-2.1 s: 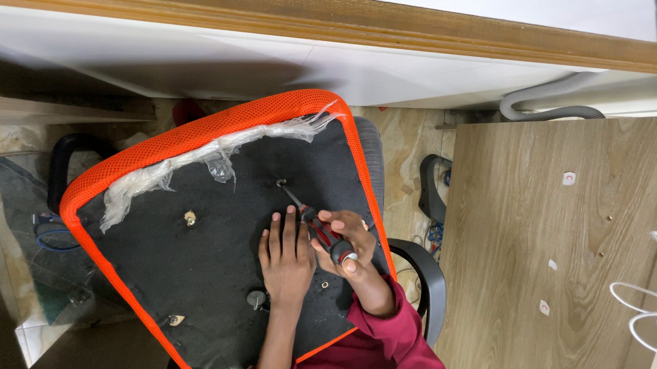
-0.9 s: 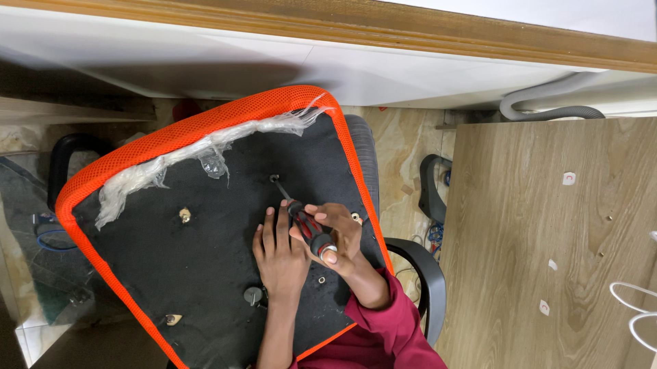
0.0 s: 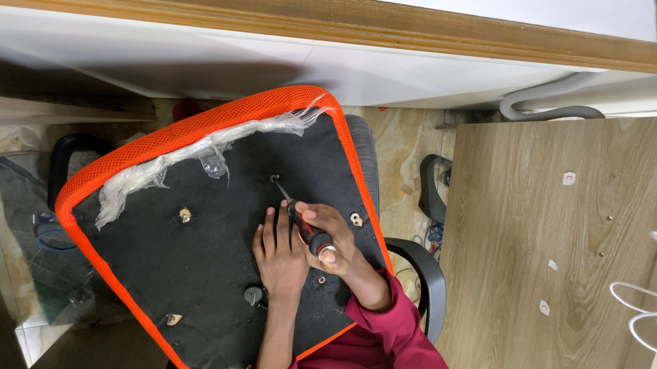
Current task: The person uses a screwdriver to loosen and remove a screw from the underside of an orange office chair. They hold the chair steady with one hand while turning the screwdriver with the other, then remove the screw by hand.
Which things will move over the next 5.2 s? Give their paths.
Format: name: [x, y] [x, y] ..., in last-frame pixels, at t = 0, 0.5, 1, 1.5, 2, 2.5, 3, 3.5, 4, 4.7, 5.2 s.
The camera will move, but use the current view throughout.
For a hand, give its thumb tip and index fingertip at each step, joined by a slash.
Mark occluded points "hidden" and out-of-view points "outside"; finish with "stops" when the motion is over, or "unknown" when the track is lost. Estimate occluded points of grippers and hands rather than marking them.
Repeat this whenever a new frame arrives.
red and black screwdriver: [305, 222] [298, 227] [302, 225] [295, 229] [296, 227] [291, 227] [295, 225] [289, 228] [292, 228] [300, 222] [292, 227]
left hand: [304, 229]/[294, 221] [304, 230]/[291, 215] stops
right hand: [290, 234]/[319, 247] [288, 251]/[316, 263] [314, 262]/[309, 221] [312, 267]/[302, 221] [306, 265]/[307, 238] [308, 270]/[300, 231] [315, 257]/[302, 219] [305, 269]/[303, 226] [296, 265]/[313, 265] [324, 257]/[305, 214] [306, 265]/[303, 225]

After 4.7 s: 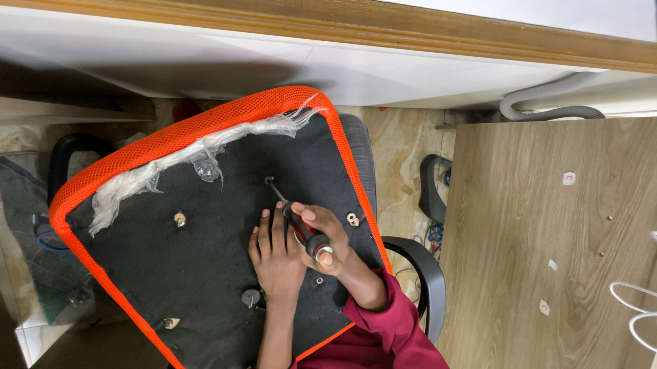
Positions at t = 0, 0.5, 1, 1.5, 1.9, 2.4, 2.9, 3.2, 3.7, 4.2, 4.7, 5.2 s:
red and black screwdriver: [299, 222] [291, 228] [291, 229] [286, 228] [286, 229] [293, 225] [293, 223] [294, 223] [288, 226] [285, 227] stops
right hand: [323, 257]/[303, 214] [305, 265]/[302, 226] [309, 271]/[303, 225] [302, 263]/[294, 215] [299, 268]/[296, 223] [315, 260]/[298, 216] [314, 261]/[296, 215] [312, 255]/[304, 212] [312, 262]/[293, 222] [308, 263]/[291, 221] [304, 261]/[292, 220] [298, 269]/[295, 225]

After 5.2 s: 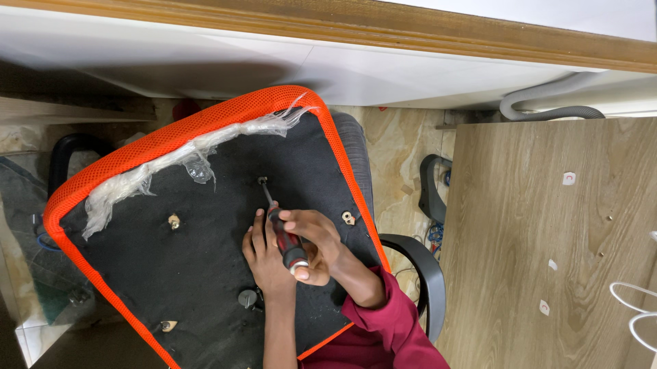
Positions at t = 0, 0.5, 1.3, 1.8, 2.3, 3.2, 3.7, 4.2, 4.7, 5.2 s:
red and black screwdriver: [281, 229] [286, 228] [289, 198] [272, 195] [258, 197] [278, 186] [270, 188] [264, 200] [255, 223] [272, 226]
orange chair seat with black underside: [215, 237] [215, 237] [218, 220] [210, 220] [199, 225] [206, 216] [207, 217] [204, 223] [210, 232] [217, 231]
small metal screw: [262, 181] [262, 182] [269, 161] [259, 161] [246, 166] [256, 160] [256, 161] [252, 167] [258, 177] [267, 176]
left hand: [293, 226]/[281, 215] [294, 226]/[281, 214] [300, 220]/[290, 202] [293, 216]/[281, 201] [283, 224]/[266, 205] [286, 217]/[278, 200] [290, 218]/[273, 199] [281, 225]/[272, 207] [286, 232]/[275, 221] [289, 230]/[280, 222]
right hand: [298, 269]/[294, 225] [303, 266]/[292, 226] [288, 212]/[295, 184] [272, 201]/[274, 207] [251, 209]/[266, 210] [266, 189]/[287, 194] [248, 192]/[275, 198] [247, 207]/[266, 215] [252, 250]/[258, 206] [262, 253]/[273, 249]

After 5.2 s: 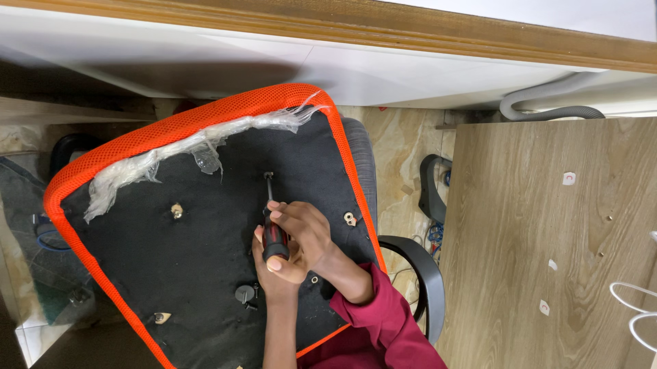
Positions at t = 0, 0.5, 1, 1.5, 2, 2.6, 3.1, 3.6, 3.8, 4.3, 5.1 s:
red and black screwdriver: [273, 227] [284, 229] [288, 219] [279, 226] [284, 228] [287, 216] [270, 192] [277, 202] [279, 200] [292, 219] [317, 258]
orange chair seat with black underside: [218, 231] [219, 232] [218, 232] [219, 232] [219, 232] [216, 234] [214, 233] [218, 241] [223, 240] [223, 244] [240, 229]
small metal screw: [268, 176] [268, 178] [269, 178] [269, 178] [269, 178] [264, 179] [262, 178] [268, 188] [276, 189] hidden hidden
left hand: [289, 230]/[281, 223] [302, 231]/[286, 220] [302, 229]/[288, 218] [303, 233]/[288, 220] [300, 228]/[284, 214] [288, 221]/[275, 211] [277, 215]/[264, 210] [299, 228]/[288, 226] [295, 233]/[290, 215] [292, 206]/[285, 189] [308, 198]/[304, 176]
right hand: [263, 253]/[274, 249] [287, 257]/[284, 216] [275, 237]/[293, 244] [283, 255]/[283, 211] [294, 258]/[292, 220] [273, 238]/[294, 230] [279, 230]/[290, 248] [310, 270]/[306, 280] [280, 270]/[286, 277] [269, 239]/[270, 256] [309, 236]/[308, 261]

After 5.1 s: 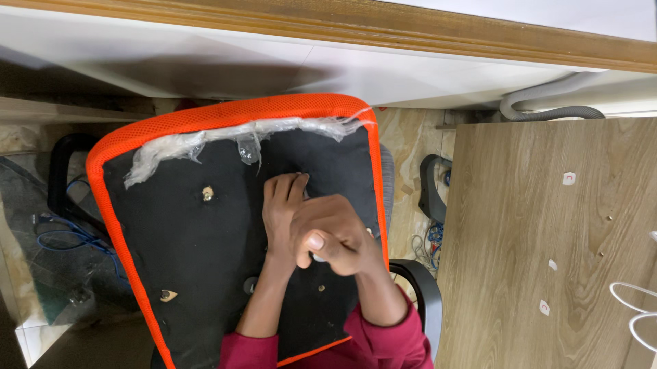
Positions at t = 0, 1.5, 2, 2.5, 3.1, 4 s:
red and black screwdriver: [319, 256] [326, 203] [348, 188] [348, 201] [304, 217] [283, 226]
orange chair seat with black underside: [241, 228] [250, 216] [250, 217] [249, 225] [230, 229] [229, 246]
small metal screw: hidden hidden [314, 164] [313, 175] [300, 180] [276, 192]
left hand: [310, 197]/[306, 175] [315, 169]/[310, 160] [308, 166]/[305, 159] [308, 174]/[302, 165] [292, 186]/[280, 171] [296, 236]/[281, 216]
right hand: [312, 234]/[310, 259] [323, 183]/[318, 208] [374, 151]/[345, 176] [373, 178]/[337, 184] [325, 196]/[284, 210] [269, 238]/[280, 206]

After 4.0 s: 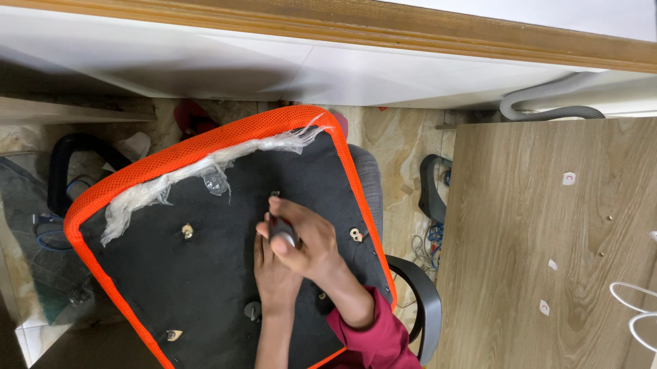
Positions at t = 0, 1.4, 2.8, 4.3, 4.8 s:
red and black screwdriver: [282, 229] [296, 245] [306, 239] [310, 213] [308, 211]
orange chair seat with black underside: [228, 248] [224, 247] [230, 241] [225, 221] [227, 217]
small metal screw: [275, 194] [270, 192] [278, 186] [279, 165] [280, 160]
left hand: [296, 237]/[280, 218] [292, 244]/[285, 235] [293, 244]/[291, 231] [292, 230]/[293, 211] [295, 224]/[294, 210]
right hand: [268, 241]/[280, 208] [312, 280]/[302, 235] [307, 260]/[308, 225] [303, 222]/[324, 205] [304, 226]/[329, 246]

